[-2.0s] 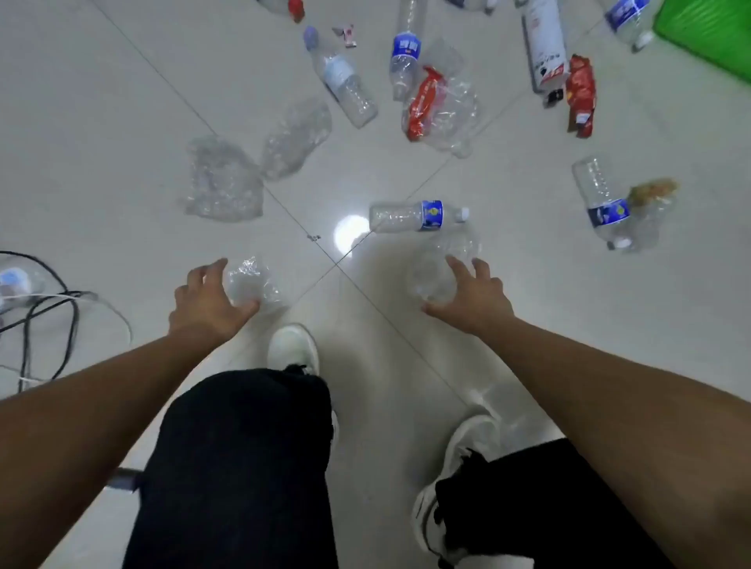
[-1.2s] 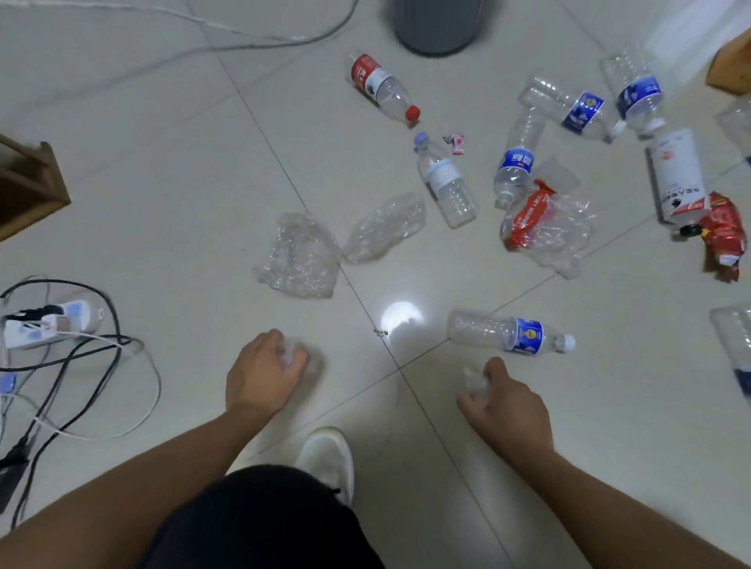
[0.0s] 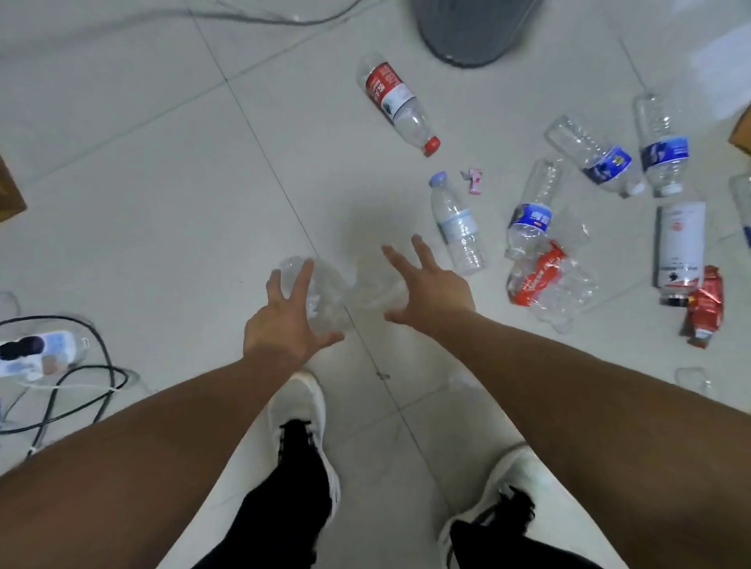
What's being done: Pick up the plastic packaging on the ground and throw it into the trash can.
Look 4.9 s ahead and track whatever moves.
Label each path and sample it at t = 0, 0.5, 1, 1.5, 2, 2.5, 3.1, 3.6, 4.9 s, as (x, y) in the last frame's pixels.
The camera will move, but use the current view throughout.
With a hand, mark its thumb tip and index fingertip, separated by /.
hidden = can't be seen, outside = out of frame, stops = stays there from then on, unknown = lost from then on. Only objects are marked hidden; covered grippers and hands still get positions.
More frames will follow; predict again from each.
wide crumpled clear plastic bag: (317, 291) (345, 310) (565, 299) (593, 231) (531, 201) (497, 184) (625, 32) hidden outside
long crumpled clear plastic bag: (375, 279) (435, 319) (695, 374) (724, 329) hidden hidden hidden hidden hidden
small pink candy wrapper: (473, 180) (473, 180) (473, 180) (473, 180) hidden hidden hidden hidden outside
clear packaging with red label: (552, 282) (552, 282) (552, 282) (552, 282) (552, 282) (554, 284) outside hidden outside
left hand: (348, 335)/(310, 259) (338, 315)/(322, 311) (560, 299)/(566, 279) (586, 226)/(602, 203) (501, 197)/(501, 169) (492, 179)/(492, 171) (622, 32)/outside unknown
right hand: (386, 316)/(387, 244) (444, 332)/(447, 321) (719, 406)/(728, 355) (713, 328)/outside (539, 280)/(598, 246) (552, 286)/(562, 291) outside unknown

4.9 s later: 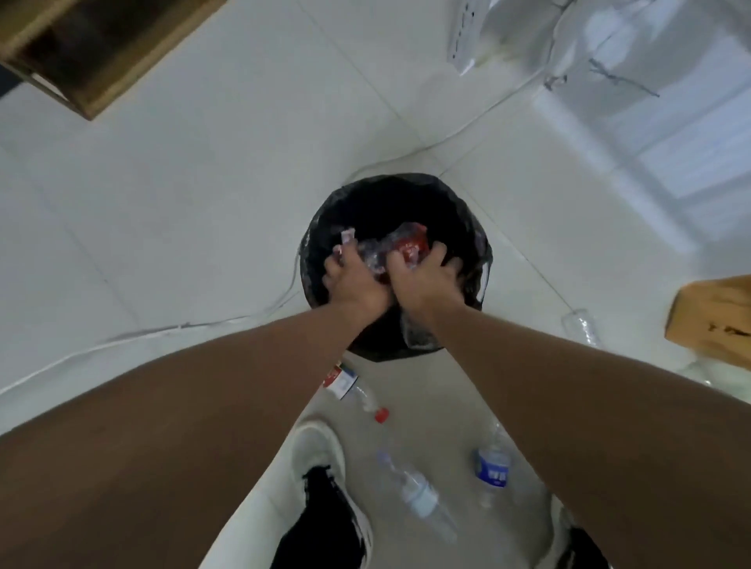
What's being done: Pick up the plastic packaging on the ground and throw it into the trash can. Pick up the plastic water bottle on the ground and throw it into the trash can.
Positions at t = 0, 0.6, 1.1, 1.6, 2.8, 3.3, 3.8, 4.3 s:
clear packaging with red label: (407, 245) (415, 251) (422, 256) (422, 256) (422, 256) (422, 256) hidden hidden
bottle with pale blue label and cap: (419, 495) (419, 495) (419, 495) (419, 495) (396, 492) (402, 529) (331, 325) (334, 267)
clear water bottle with blue label: (494, 463) (494, 463) (494, 463) (494, 463) (503, 456) (615, 486) (532, 387) (461, 327)
left hand: (402, 271)/(353, 235) (393, 276)/(358, 228) outside/(411, 478) outside (427, 517)/(381, 474) outside/(387, 557) (368, 430)/(262, 262) (351, 324)/(296, 206)
right hand: (394, 261)/(425, 248) (460, 266)/(469, 236) outside/(682, 438) outside (495, 497)/(524, 428) outside/(747, 429) (513, 495)/(597, 312) (422, 383)/(500, 267)

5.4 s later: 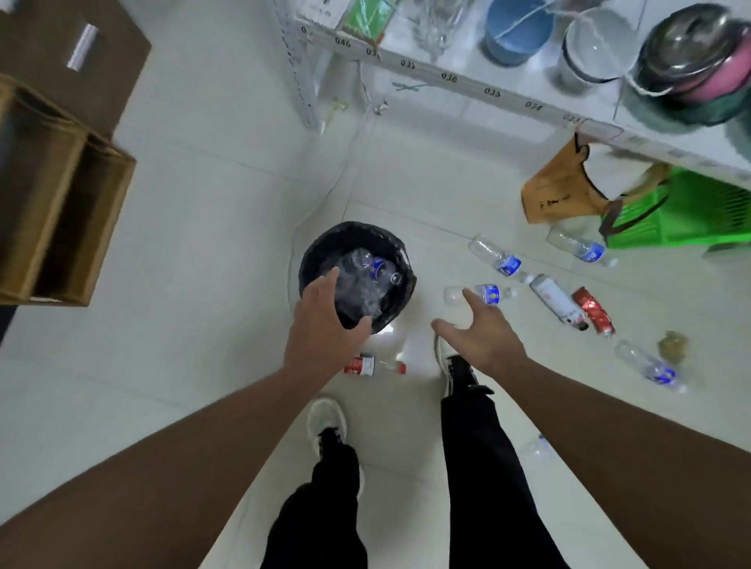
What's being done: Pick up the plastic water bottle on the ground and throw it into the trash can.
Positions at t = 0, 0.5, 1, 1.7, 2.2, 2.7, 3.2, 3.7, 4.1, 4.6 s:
bottle with red label and cap: (371, 366) (371, 366) (371, 366) (371, 366) (419, 358) (475, 374) (446, 393) (326, 331) (325, 303) (341, 260)
clear water bottle with blue label: (539, 447) (539, 447) (539, 447) (539, 447) (550, 425) (594, 431) (624, 434) (441, 349) (373, 302) (385, 289)
left hand: (370, 320)/(333, 272) (416, 423)/(389, 349) (444, 462)/(437, 395) (408, 387)/(406, 353) (428, 374)/(427, 347) (513, 403)/(498, 353) (516, 436)/(476, 404) (358, 319)/(334, 319) (343, 277)/(305, 268) (422, 308)/(390, 264)
right hand: (436, 320)/(467, 289) (499, 449)/(535, 415) (535, 518)/(569, 482) (519, 444)/(547, 442) (516, 427)/(556, 427) (559, 448)/(612, 438) (607, 506)/(677, 459) (423, 394)/(465, 343) (354, 312)/(398, 294) (468, 324)/(503, 308)

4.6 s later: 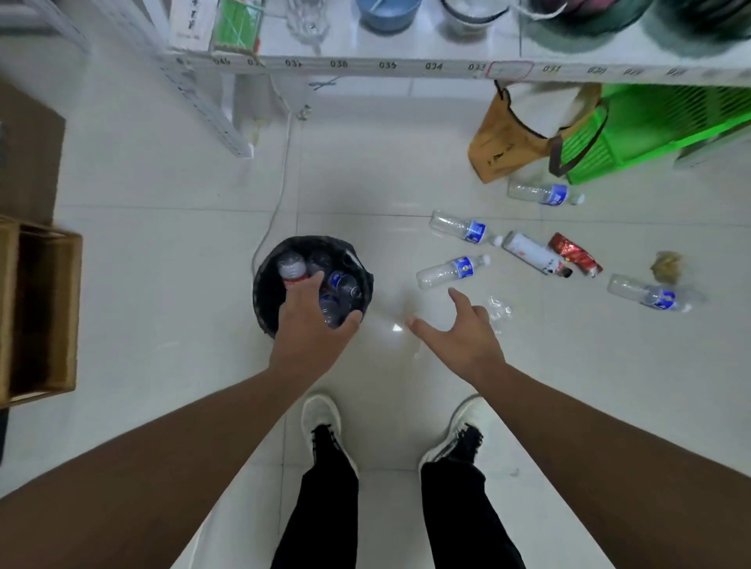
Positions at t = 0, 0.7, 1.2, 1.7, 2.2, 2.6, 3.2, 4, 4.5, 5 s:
clear water bottle with blue label: (453, 270) (453, 270) (453, 270) (453, 270) (454, 266) (470, 249) (466, 255) (290, 315) (279, 304) (279, 304)
white bottle with black cap: (535, 253) (535, 253) (535, 253) (535, 253) (522, 254) (552, 263) (578, 239) (388, 274) (327, 300) (327, 300)
left hand: (358, 312)/(319, 275) (538, 290)/(503, 226) (514, 278)/(487, 223) (491, 280)/(473, 241) (463, 279)/(456, 254) (485, 264)/(474, 239) (519, 275)/(483, 242) (300, 328)/(262, 315) (313, 317)/(273, 310) (439, 271)/(384, 239)
right hand: (408, 316)/(450, 287) (601, 304)/(636, 263) (589, 287)/(627, 261) (550, 279)/(577, 253) (528, 272)/(542, 249) (565, 283)/(582, 262) (634, 273)/(647, 236) (389, 306)/(405, 277) (355, 305)/(384, 263) (530, 259)/(553, 231)

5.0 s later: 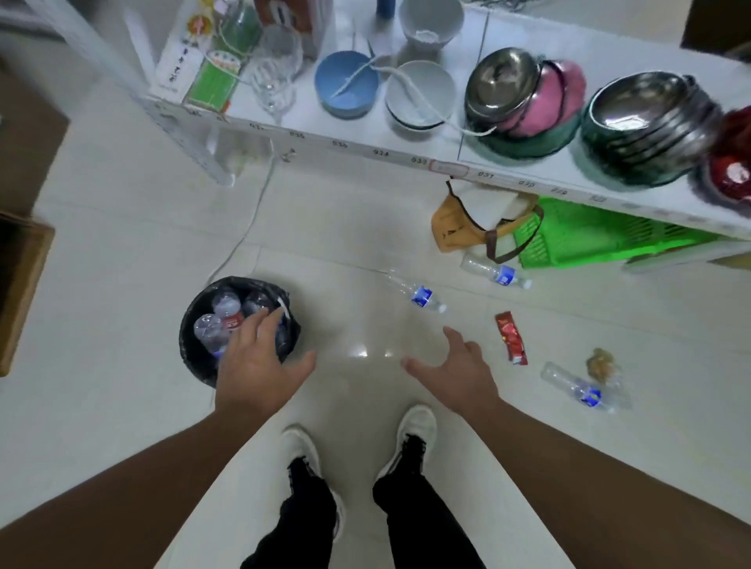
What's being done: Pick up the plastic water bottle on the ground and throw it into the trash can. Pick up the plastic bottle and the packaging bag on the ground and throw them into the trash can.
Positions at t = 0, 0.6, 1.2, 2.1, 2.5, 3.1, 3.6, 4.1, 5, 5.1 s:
red snack wrapper: (510, 337) (510, 337) (510, 337) (510, 337) (510, 337) (504, 331) (607, 373) (734, 422) (610, 364) (623, 364)
small flat clear plastic packet: (426, 379) (426, 379) (426, 379) (426, 379) (426, 379) (431, 368) (511, 358) (613, 370) (543, 331) (545, 332)
left hand: (314, 352)/(277, 310) (451, 363)/(437, 303) (515, 420)/(508, 353) (498, 419)/(474, 367) (480, 402)/(456, 363) (438, 376)/(439, 362) (509, 368)/(524, 350) (619, 380)/(631, 362) (545, 338)/(555, 327) (547, 340)/(558, 328)
right hand: (402, 356)/(445, 328) (539, 413)/(585, 409) (599, 482)/(639, 478) (574, 424)/(604, 400) (543, 409)/(564, 379) (508, 349)/(515, 327) (596, 383)/(609, 366) (726, 437)/(733, 438) (605, 371)/(615, 371) (618, 374)/(628, 372)

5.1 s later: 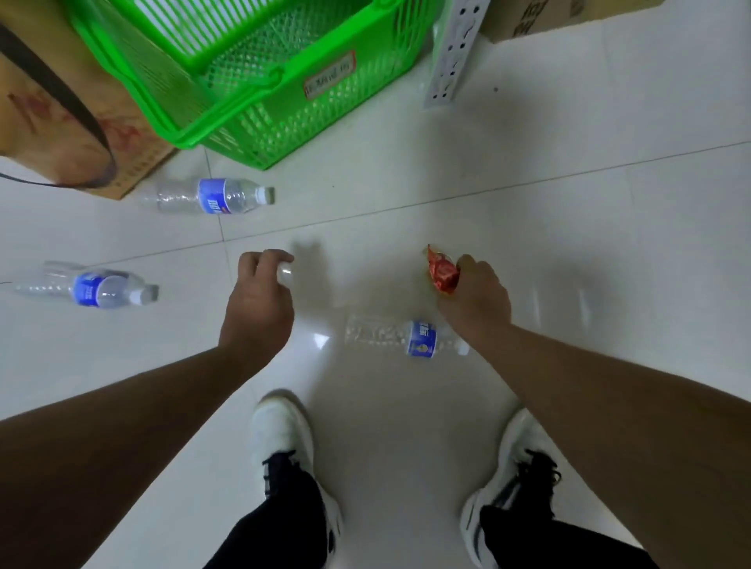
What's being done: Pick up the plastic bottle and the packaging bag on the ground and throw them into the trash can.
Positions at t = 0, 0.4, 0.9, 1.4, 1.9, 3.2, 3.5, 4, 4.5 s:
red snack wrapper: (442, 271) (589, 207) hidden hidden hidden hidden outside outside outside
small flat clear plastic packet: (284, 273) (99, 261) hidden hidden hidden hidden outside outside outside
clear bag with yellow-brown patch: (433, 279) (536, 241) hidden hidden hidden hidden outside hidden hidden
left hand: (271, 292)/(288, 261) (89, 330)/(130, 247) unknown
right hand: (440, 291)/(456, 279) (554, 289)/(603, 258) unknown

